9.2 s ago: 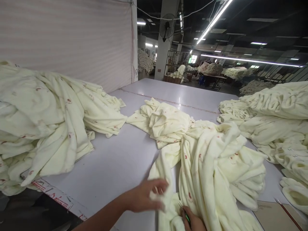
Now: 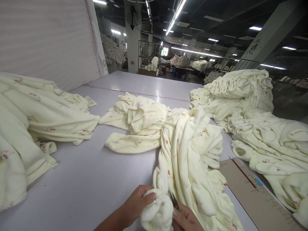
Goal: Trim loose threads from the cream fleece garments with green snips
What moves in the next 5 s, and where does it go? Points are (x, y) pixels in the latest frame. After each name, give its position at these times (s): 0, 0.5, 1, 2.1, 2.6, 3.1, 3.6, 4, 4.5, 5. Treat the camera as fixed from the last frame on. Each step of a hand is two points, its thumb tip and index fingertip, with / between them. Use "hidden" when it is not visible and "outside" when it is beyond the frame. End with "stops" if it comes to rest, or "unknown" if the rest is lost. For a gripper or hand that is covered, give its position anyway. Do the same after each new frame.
green thread snips: (176, 204) (188, 208) (184, 212) hidden (179, 208) (172, 214) (172, 213) (181, 208) (199, 199) (185, 195)
cream fleece garment: (156, 164) (139, 161) (135, 157) stops
cream fleece garment: (168, 160) (168, 160) (167, 181) (162, 167) (162, 168) (163, 168) (164, 168) (162, 167) (141, 152) (172, 154)
left hand: (156, 194)/(160, 204) (116, 166)/(121, 159) (163, 221)/(167, 213) (160, 186)/(163, 203) (155, 196)/(162, 199) (157, 197)/(165, 198) (157, 197)/(165, 199) (149, 193)/(152, 196) (161, 208)/(165, 198) (183, 221)/(180, 217)
right hand: (174, 205)/(166, 203) (178, 204)/(181, 202) (172, 210)/(175, 207) unknown

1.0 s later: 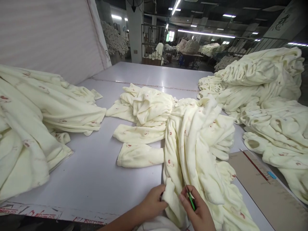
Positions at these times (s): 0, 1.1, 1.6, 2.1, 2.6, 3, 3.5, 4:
green thread snips: (191, 199) hidden (185, 195) (179, 200) (178, 199) (188, 195) (206, 188) (191, 184)
cream fleece garment: (173, 170) (169, 157) (169, 158) (170, 158) (170, 158) (168, 157) (147, 143) (178, 145)
left hand: (170, 205)/(173, 198) (166, 175)/(170, 190) (161, 184)/(169, 186) (164, 184)/(171, 186) (163, 184)/(171, 186) (155, 181)/(158, 183) (167, 194)/(171, 185) (188, 206)/(185, 202)

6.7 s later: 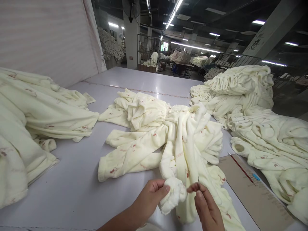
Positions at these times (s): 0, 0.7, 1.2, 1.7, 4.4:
green thread snips: (198, 187) (193, 196) (189, 202) (203, 202) hidden
cream fleece garment: (161, 154) (162, 155) (161, 156) (131, 163) (131, 163)
cream fleece garment: (189, 160) (189, 160) (189, 160) (189, 160) (178, 160)
left hand: (173, 184)/(179, 192) (168, 206)/(170, 208) (152, 191)/(167, 180) (146, 190)/(147, 175) (168, 183)/(166, 187)

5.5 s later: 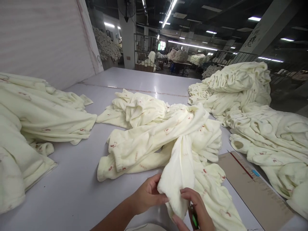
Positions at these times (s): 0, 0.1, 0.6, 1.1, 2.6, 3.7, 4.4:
green thread snips: (193, 218) (186, 212) (190, 191) (190, 201) (182, 200) (211, 206) hidden
cream fleece garment: (179, 160) (179, 160) (179, 156) (178, 157) (178, 157) (154, 138) (154, 138)
cream fleece garment: (214, 192) (214, 192) (214, 192) (214, 192) (214, 192) (194, 181) (186, 178)
left hand: (168, 199)/(174, 178) (169, 195)/(174, 179) (171, 174)/(175, 188) (167, 172)/(175, 181) (168, 174)/(175, 182) outside/(179, 205) (167, 189)/(164, 188)
right hand: (176, 212)/(182, 198) (176, 208)/(179, 195) (185, 186)/(181, 181) (182, 202)/(183, 201) (177, 199)/(175, 199) (203, 202)/(196, 191) unknown

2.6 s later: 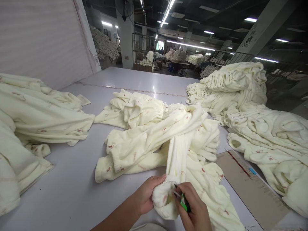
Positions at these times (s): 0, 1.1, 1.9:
green thread snips: (181, 200) (211, 205) hidden
cream fleece garment: (177, 157) (153, 138) (153, 138)
cream fleece garment: (212, 191) (193, 181) (185, 178)
left hand: (167, 175)/(174, 182) outside/(179, 206) (166, 190)/(163, 189)
right hand: (176, 200)/(175, 200) (202, 202)/(196, 191) unknown

